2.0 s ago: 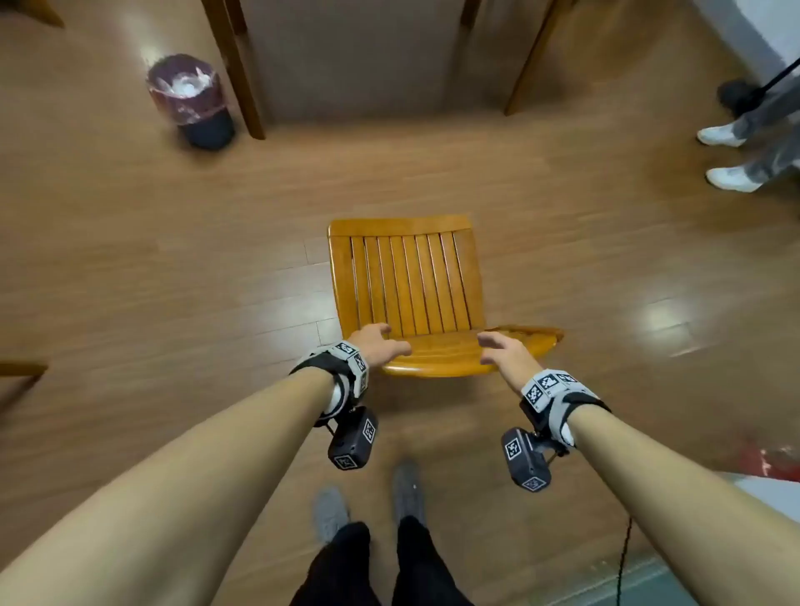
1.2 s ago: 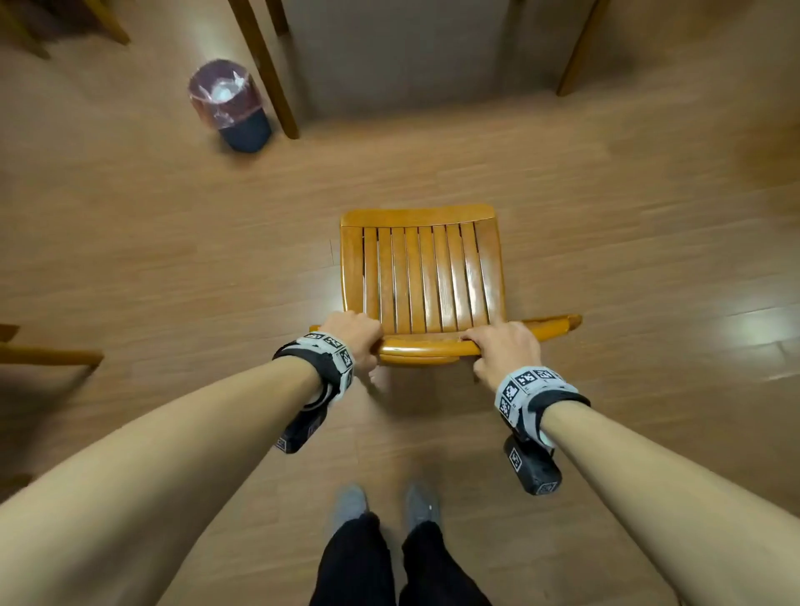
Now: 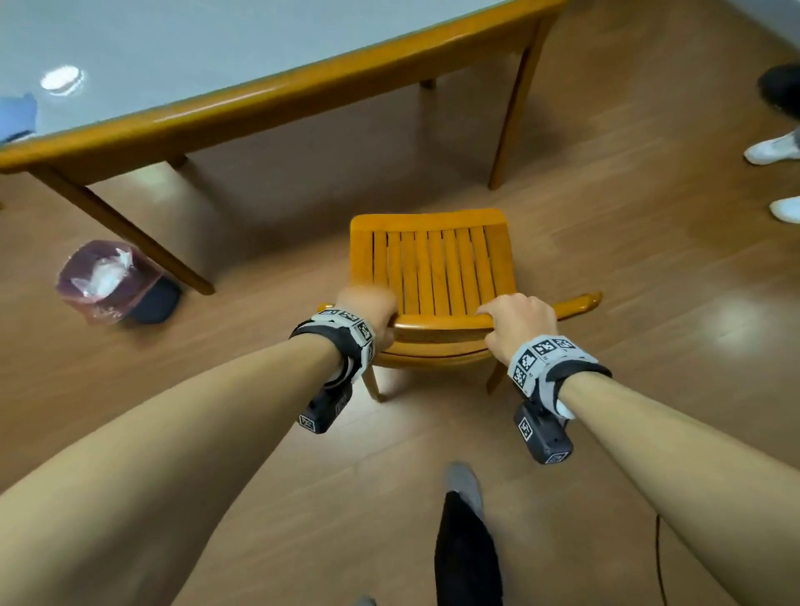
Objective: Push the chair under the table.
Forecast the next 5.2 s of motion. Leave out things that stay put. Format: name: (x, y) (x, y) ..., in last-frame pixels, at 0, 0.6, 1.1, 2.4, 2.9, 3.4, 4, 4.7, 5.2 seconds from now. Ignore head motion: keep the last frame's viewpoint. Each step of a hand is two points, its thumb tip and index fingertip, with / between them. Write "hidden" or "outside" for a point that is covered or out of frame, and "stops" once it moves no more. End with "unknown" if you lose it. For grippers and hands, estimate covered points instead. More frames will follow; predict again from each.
wooden slatted chair: (434, 285) (467, 111) (501, 89) (465, 201) stops
left hand: (390, 330)/(387, 326) (448, 147)/(446, 142) (489, 137)/(485, 133) (151, 259)/(164, 279) outside outside unknown
right hand: (491, 327)/(473, 309) (534, 125)/(513, 121) (565, 104)/(542, 103) (231, 162)/(240, 189) outside outside unknown

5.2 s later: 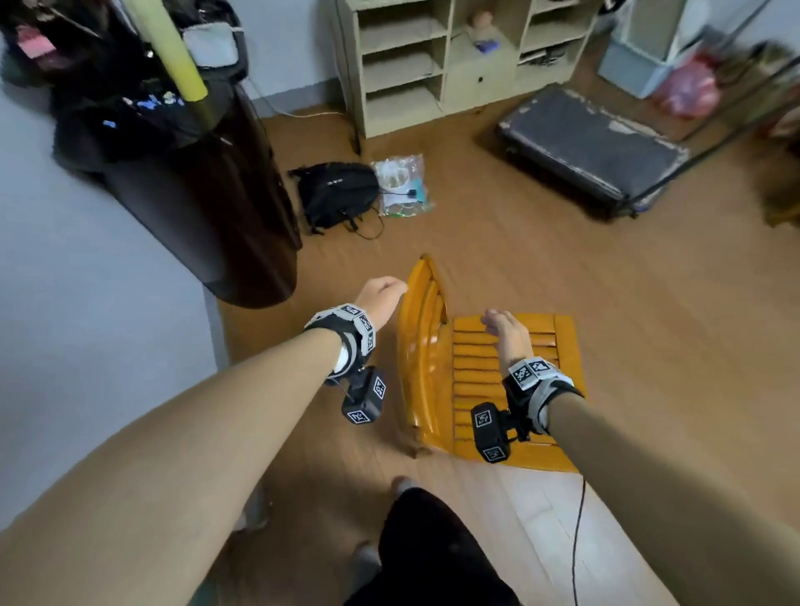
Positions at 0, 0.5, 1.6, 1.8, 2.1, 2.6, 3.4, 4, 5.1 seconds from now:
wooden slatted chair: (481, 381) (481, 381) (491, 385) (495, 381) (496, 384) (538, 384) (664, 413) outside outside
left hand: (405, 282)/(408, 284) (477, 200)/(479, 209) (419, 329)/(428, 334) (389, 324)/(416, 335) (406, 295)/(414, 312) (483, 279)/(484, 287) (730, 266)/(724, 268) outside outside
right hand: (488, 308)/(483, 311) (538, 257)/(532, 261) (419, 369)/(427, 379) (410, 366)/(425, 366) (403, 369)/(420, 373) (475, 359)/(486, 366) (686, 304)/(678, 326) outside outside

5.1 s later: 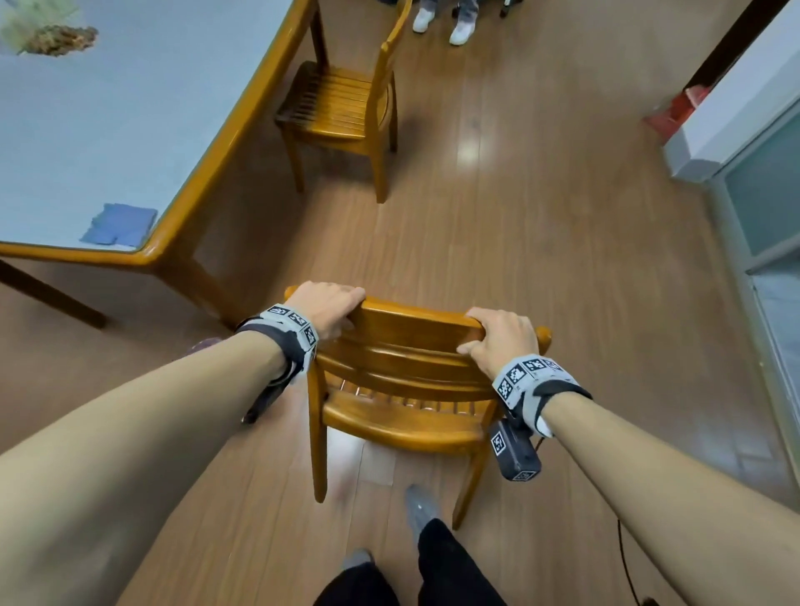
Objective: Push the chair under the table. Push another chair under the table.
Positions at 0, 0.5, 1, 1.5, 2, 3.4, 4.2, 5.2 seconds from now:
wooden slatted chair: (410, 381) (378, 456) (371, 495) (395, 420) (384, 310) (398, 234) (386, 189) (332, 265)
left hand: (353, 322)/(355, 310) (332, 435)/(332, 421) (314, 547)/(291, 534) (357, 482)/(326, 474) (335, 365)/(320, 365) (441, 277)/(432, 285) (415, 234)/(409, 240) outside
right hand: (455, 338)/(464, 333) (443, 462)/(455, 462) (436, 575)/(426, 544) (472, 474)/(450, 455) (451, 357)/(428, 347) (492, 219)/(467, 226) (445, 174)/(426, 185) (23, 437)/(36, 431)

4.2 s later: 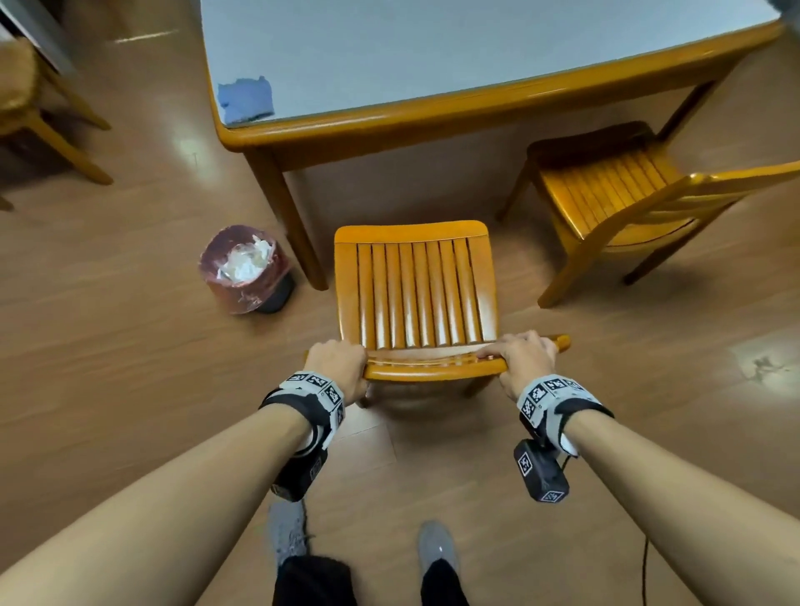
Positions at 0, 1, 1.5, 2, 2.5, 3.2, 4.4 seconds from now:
wooden slatted chair: (418, 306) (377, 285) stops
left hand: (362, 379)/(355, 375) outside outside outside outside outside outside
right hand: (508, 373)/(476, 354) outside outside outside outside outside outside

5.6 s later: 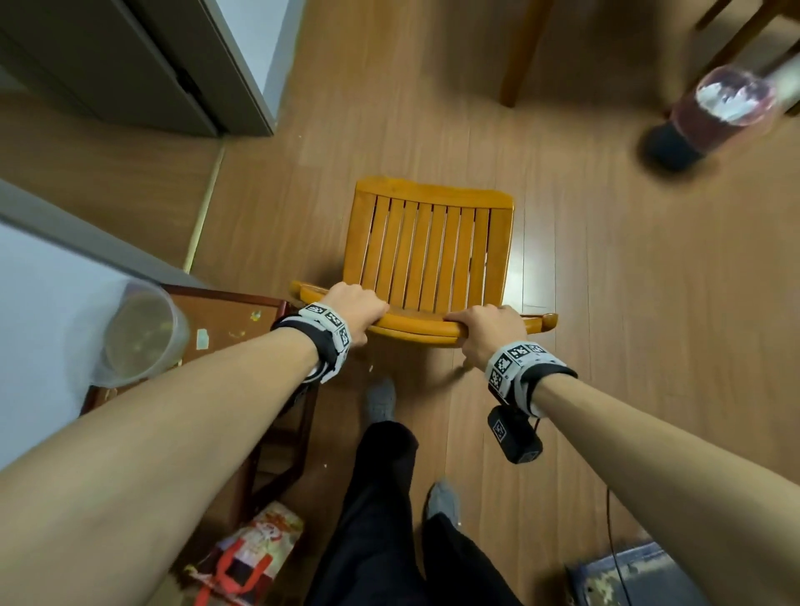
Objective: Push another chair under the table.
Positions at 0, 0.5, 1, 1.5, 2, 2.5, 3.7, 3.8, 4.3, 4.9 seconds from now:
wooden slatted chair: (428, 262) (426, 177) (429, 93) (428, 16) outside outside (471, 0) stops
left hand: (365, 331)/(377, 316) (379, 169)/(386, 164) (393, 25)/(403, 26) outside outside outside outside outside outside outside
right hand: (458, 331)/(441, 317) (463, 173)/(447, 168) (467, 31)/(455, 27) outside outside outside outside outside outside outside

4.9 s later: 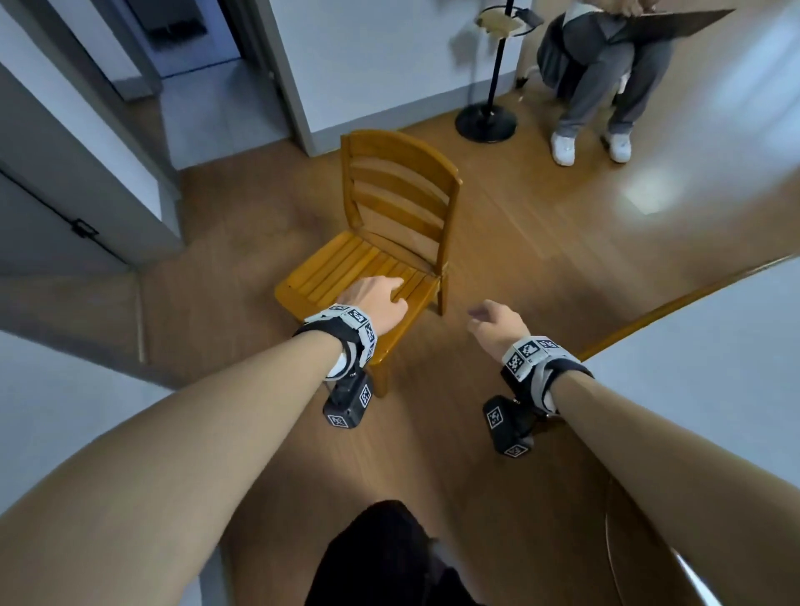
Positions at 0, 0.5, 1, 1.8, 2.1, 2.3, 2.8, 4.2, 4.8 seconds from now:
wooden slatted chair: (369, 262) (369, 262) (369, 262) (369, 262) (369, 262) (366, 275) (363, 287) (343, 484) (424, 581)
left hand: (401, 295)/(401, 273) (373, 178)/(371, 174) (353, 177)/(343, 184) (440, 162)/(427, 180) (452, 144)/(438, 164) (436, 138)/(422, 158) (423, 160)/(419, 159) (319, 334)/(322, 330) (357, 477)/(355, 470)
right hand: (474, 321)/(469, 314) (427, 181)/(421, 180) (374, 167)/(371, 174) (424, 151)/(420, 162) (424, 129)/(414, 141) (406, 128)/(392, 139) (372, 146)/(376, 154) (234, 364)/(245, 371) (275, 571)/(296, 569)

